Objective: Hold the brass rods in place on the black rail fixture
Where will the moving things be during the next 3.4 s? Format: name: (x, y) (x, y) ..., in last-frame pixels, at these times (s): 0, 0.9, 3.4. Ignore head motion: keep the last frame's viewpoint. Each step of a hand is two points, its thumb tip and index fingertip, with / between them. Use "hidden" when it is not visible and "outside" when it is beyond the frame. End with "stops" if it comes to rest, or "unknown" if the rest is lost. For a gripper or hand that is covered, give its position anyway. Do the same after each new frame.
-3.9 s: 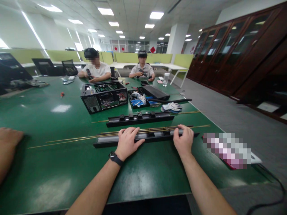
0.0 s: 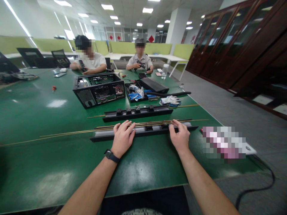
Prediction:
right hand: (172, 125)/(172, 121) (171, 125)/(173, 121) (177, 123)/(182, 119)

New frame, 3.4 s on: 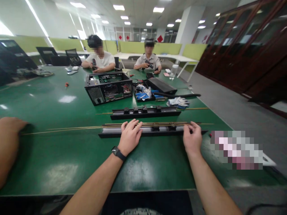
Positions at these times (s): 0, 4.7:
right hand: (186, 126)/(191, 122) (195, 125)/(196, 122)

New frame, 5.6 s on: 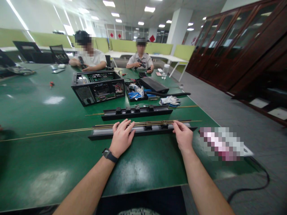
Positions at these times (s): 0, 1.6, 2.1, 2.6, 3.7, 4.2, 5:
bunch of thin brass rods: (131, 125) (132, 125) (133, 124) (134, 122) (134, 120) (135, 121) (137, 121)
right hand: (174, 123)/(174, 121) (182, 122)/(183, 120) (183, 122)/(185, 120) (179, 119)/(179, 119) (179, 116)/(183, 119) (179, 117)/(179, 120) (174, 116)/(181, 120)

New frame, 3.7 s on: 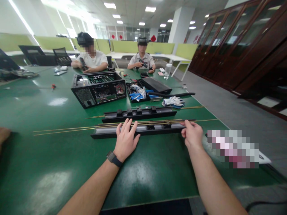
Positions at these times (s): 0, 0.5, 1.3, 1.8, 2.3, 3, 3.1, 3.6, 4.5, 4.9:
right hand: (184, 118)/(189, 122) (184, 119)/(184, 123) (180, 119)/(187, 123) (183, 119)/(186, 120) (184, 118)/(185, 120) (184, 120)/(187, 121) (184, 120)/(187, 121) (179, 121)/(181, 121) (171, 123)/(175, 122) (172, 122)/(176, 121)

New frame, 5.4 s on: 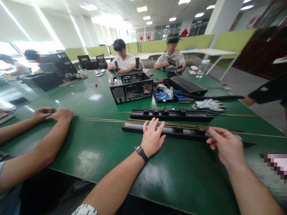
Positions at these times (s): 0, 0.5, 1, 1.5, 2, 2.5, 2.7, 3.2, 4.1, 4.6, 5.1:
right hand: (207, 129)/(210, 129) (208, 128)/(211, 129) (210, 128)/(212, 129) (211, 128)/(212, 130) (212, 128)/(212, 129) (218, 126)/(217, 129) (221, 126)/(221, 129) stops

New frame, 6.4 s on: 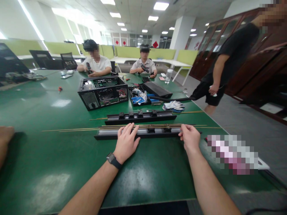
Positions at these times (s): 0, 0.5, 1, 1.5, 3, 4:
right hand: (181, 124)/(182, 126) (181, 124)/(182, 126) (181, 125)/(182, 126) (181, 125)/(182, 126) (184, 124)/(186, 125) (207, 124)/(208, 129)

